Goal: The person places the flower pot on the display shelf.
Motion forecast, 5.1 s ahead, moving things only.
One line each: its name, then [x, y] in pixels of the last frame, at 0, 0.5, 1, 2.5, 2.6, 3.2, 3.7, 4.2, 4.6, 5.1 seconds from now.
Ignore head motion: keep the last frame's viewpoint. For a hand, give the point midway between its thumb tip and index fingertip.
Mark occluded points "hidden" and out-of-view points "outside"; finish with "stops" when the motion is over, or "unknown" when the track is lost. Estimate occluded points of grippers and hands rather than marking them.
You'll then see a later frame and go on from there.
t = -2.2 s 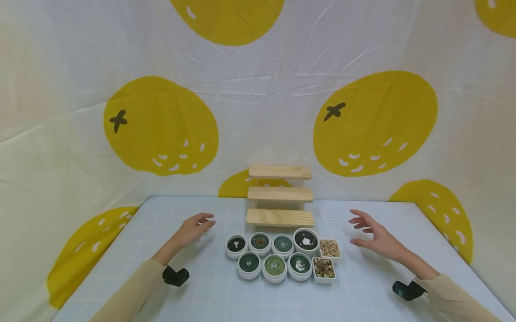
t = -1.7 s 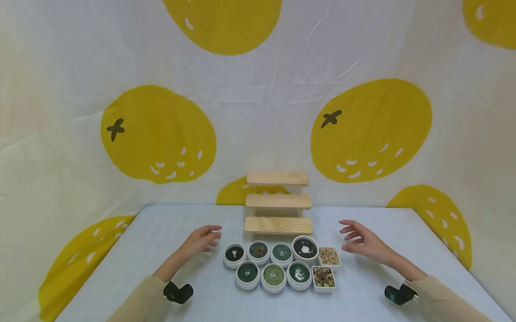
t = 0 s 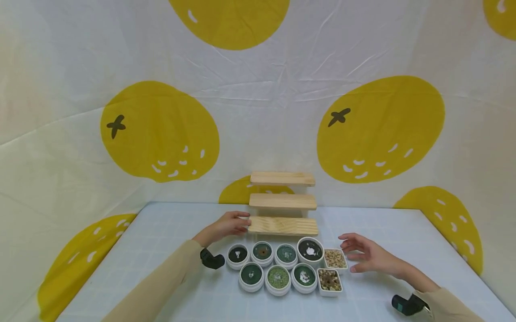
square white pot with light pebbles: [335, 260] [335, 260] [335, 260] [337, 259] [337, 259] [340, 252] [339, 242] [332, 231] [319, 224] [304, 213]
right hand: [346, 255] [344, 259] [340, 263] [339, 263] [338, 262] [341, 255] [340, 244] [332, 233] [319, 225] [304, 214]

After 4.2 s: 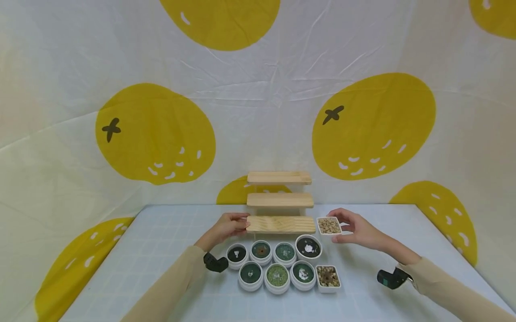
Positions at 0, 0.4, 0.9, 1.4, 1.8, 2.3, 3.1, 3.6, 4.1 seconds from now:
square white pot with light pebbles: [329, 227] [317, 221] [301, 211] [287, 201] [278, 196] [269, 186] [262, 175] [262, 173] [259, 172]
right hand: [329, 229] [317, 222] [301, 212] [288, 202] [279, 197] [270, 186] [263, 174] stops

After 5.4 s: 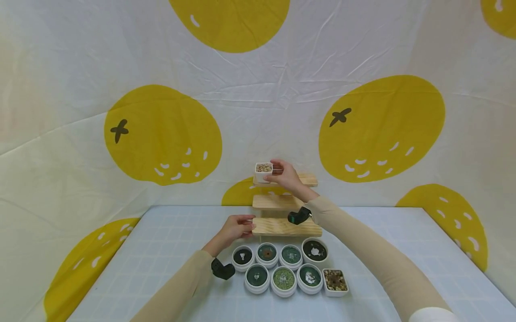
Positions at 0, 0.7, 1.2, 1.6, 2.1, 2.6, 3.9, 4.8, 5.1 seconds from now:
right hand: [266, 169] [270, 172] [276, 178] [286, 181] [297, 191] [306, 204] [326, 234] [339, 256] [342, 265]

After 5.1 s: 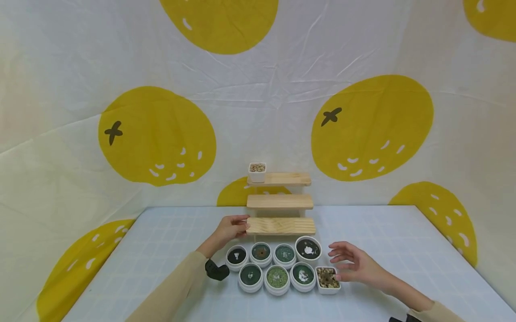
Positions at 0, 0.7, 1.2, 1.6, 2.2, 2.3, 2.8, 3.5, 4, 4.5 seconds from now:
square white pot with dark mixed pebbles: [327, 279] [327, 279] [327, 279] [327, 279] [328, 279] [328, 280] [329, 280] [332, 271] [331, 255] [325, 240]
right hand: [334, 263] [332, 275] [333, 280] [329, 283] [329, 283] [329, 284] [330, 283] [332, 273] [329, 257] [324, 241]

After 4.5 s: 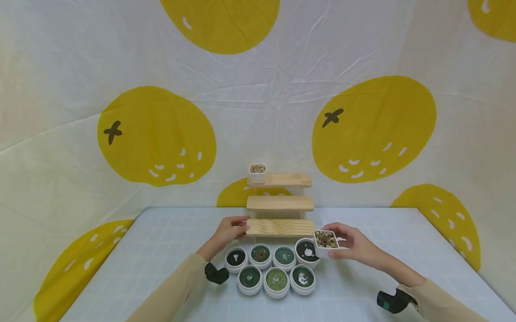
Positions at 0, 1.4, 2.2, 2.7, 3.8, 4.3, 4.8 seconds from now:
square white pot with dark mixed pebbles: [326, 242] [302, 199] [290, 184] [285, 180] [282, 172] stops
right hand: [324, 244] [302, 201] [291, 185] [285, 180] [282, 171] stops

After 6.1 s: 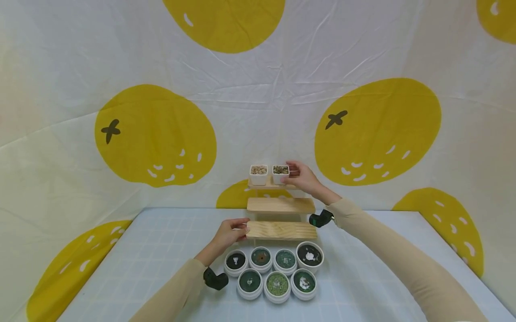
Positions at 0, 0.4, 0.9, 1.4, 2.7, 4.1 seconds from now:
right hand: [283, 171] [290, 172] [299, 178] [308, 197] [318, 249] [312, 259]

